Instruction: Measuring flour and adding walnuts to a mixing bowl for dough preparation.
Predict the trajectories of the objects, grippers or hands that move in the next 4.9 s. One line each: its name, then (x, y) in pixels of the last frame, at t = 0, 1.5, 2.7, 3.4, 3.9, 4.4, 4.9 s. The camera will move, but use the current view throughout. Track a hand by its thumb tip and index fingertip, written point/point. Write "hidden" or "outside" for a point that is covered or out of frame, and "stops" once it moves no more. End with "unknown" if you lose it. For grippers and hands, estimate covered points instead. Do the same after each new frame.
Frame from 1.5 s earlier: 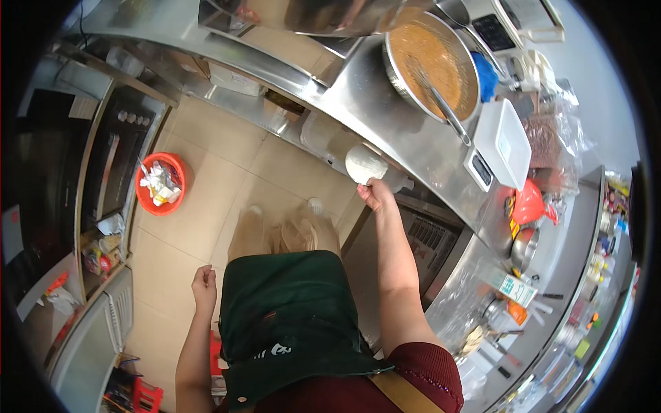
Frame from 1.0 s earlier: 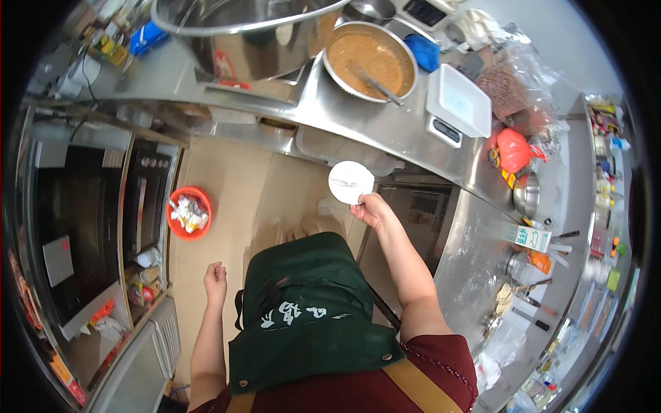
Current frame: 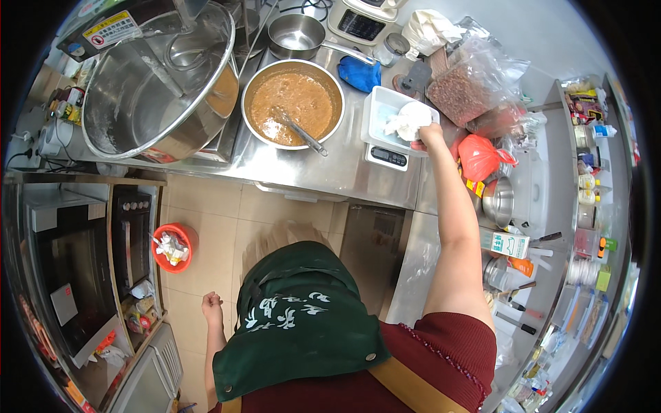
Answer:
small metal scoop cup: (414, 120) (364, 203) (327, 155) (317, 173) (313, 218) (392, 172) (418, 118)
left hand: (216, 295)/(215, 293) (233, 293)/(226, 291) (244, 291)/(237, 289) (236, 290)/(230, 288) (197, 302)/(191, 300) (210, 286)/(204, 285) (206, 297)/(201, 300)
right hand: (419, 132)/(418, 129) (369, 224)/(365, 218) (328, 161)/(327, 162) (325, 181)/(320, 180) (321, 228)/(315, 226) (396, 189)/(390, 184) (425, 129)/(420, 127)

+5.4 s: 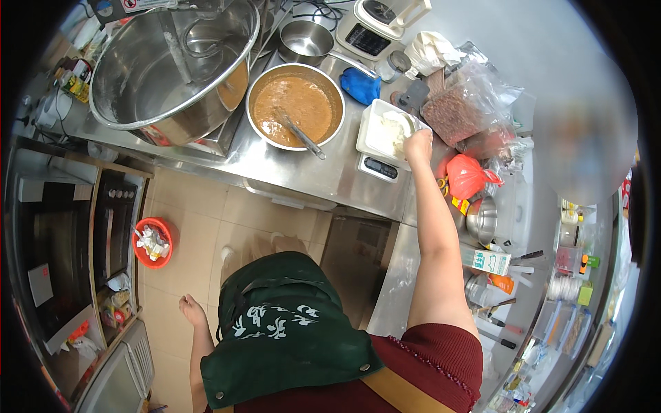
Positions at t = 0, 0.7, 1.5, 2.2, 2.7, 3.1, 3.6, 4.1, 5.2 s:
small metal scoop cup: (415, 128) (432, 127) (429, 151) (316, 181) (312, 182) (302, 177) (288, 170) (296, 196) (423, 148)
left hand: (187, 294)/(183, 297) (185, 296)/(181, 299) (184, 301)/(181, 304) (218, 293)/(211, 293) (219, 295)/(212, 293) (221, 290)/(214, 287) (219, 285)/(212, 284) (199, 292)/(192, 290) (185, 274)/(178, 273)
right hand: (409, 141)/(422, 136) (434, 141)/(445, 136) (428, 169)/(425, 160) (315, 183)/(323, 180) (307, 184)/(311, 186) (282, 171)/(280, 169) (296, 176)/(295, 175) (302, 204)/(297, 202) (426, 166)/(419, 159)

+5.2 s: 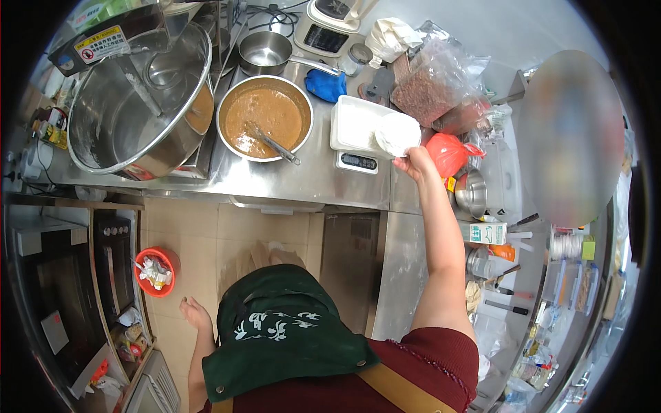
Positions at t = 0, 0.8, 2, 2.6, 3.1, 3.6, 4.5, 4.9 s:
small metal scoop cup: (398, 135) (392, 117) (414, 123) (298, 223) (312, 140) (291, 142) (275, 170) (288, 205)
left hand: (190, 298)/(184, 298) (189, 308)/(184, 310) (185, 317)/(180, 319) (215, 318)/(211, 320) (220, 305)/(213, 303) (217, 298)/(212, 296) (220, 298)/(214, 297) (211, 304)/(204, 302)
right hand: (403, 152)/(396, 146) (392, 129)/(403, 123) (416, 139)/(421, 136) (306, 236)/(301, 233) (314, 147)/(323, 145) (290, 146)/(292, 143) (284, 177)/(281, 175) (295, 214)/(290, 213)

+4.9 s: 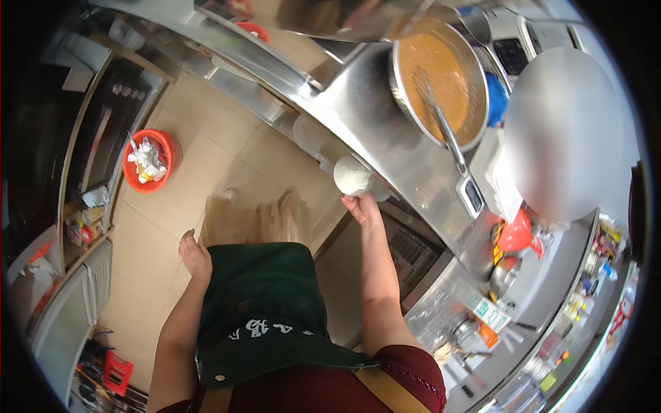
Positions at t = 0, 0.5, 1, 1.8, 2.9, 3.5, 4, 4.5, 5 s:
small metal scoop cup: (352, 176) (381, 240) (512, 207) (507, 168) (530, 185) (529, 192) (519, 192) (516, 183) (514, 185)
left hand: (199, 239)/(192, 231) (170, 232)/(162, 224) (184, 229)/(176, 222) (172, 236)/(165, 232) (168, 236)/(162, 235) (167, 239)/(161, 237) (166, 240)/(160, 238) (168, 244)/(164, 242) (170, 240)/(166, 238)
right hand: (354, 191)/(349, 185) (379, 256)/(374, 247) (507, 223)/(503, 212) (497, 183)/(505, 182) (525, 201)/(534, 203) (523, 208)/(530, 210) (517, 207)/(515, 208) (511, 200)/(514, 200) (506, 199)/(503, 189)

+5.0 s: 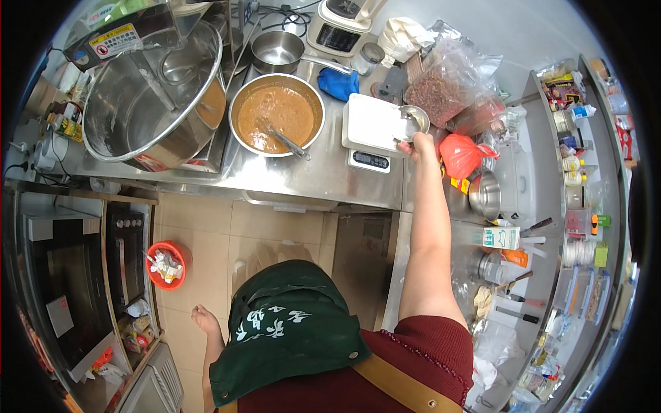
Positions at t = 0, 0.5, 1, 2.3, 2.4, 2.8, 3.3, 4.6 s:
small metal scoop cup: (413, 123) (419, 124) (419, 125) (420, 125) (427, 123) (415, 119) (404, 122) (416, 124)
right hand: (413, 138)/(408, 133) (422, 139)/(417, 133) (424, 140)/(420, 134) (424, 142)/(419, 135) (427, 140)/(422, 132) (421, 135)/(414, 129) (414, 135)/(413, 134) (420, 141)/(415, 135)

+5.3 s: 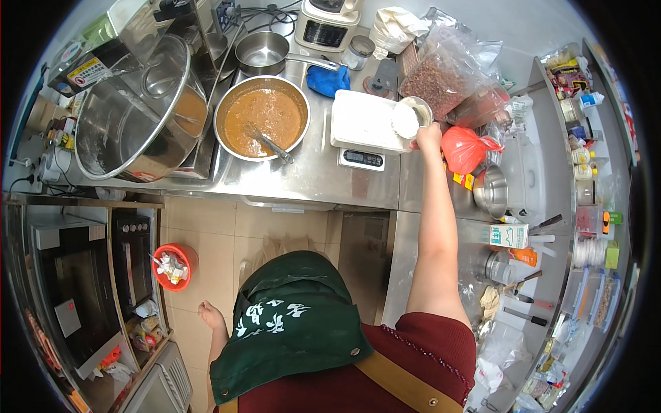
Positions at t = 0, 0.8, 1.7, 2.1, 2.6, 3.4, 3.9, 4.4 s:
small metal scoop cup: (412, 118) (415, 120) (420, 126) (403, 118) (394, 118) (411, 117) (414, 123) (355, 207)
right hand: (424, 130)/(424, 130) (423, 137)/(417, 131) (425, 144)/(420, 137) (409, 136)/(405, 129) (408, 130)/(407, 127) (415, 135)/(410, 128) (420, 140)/(414, 134) (366, 217)/(359, 215)

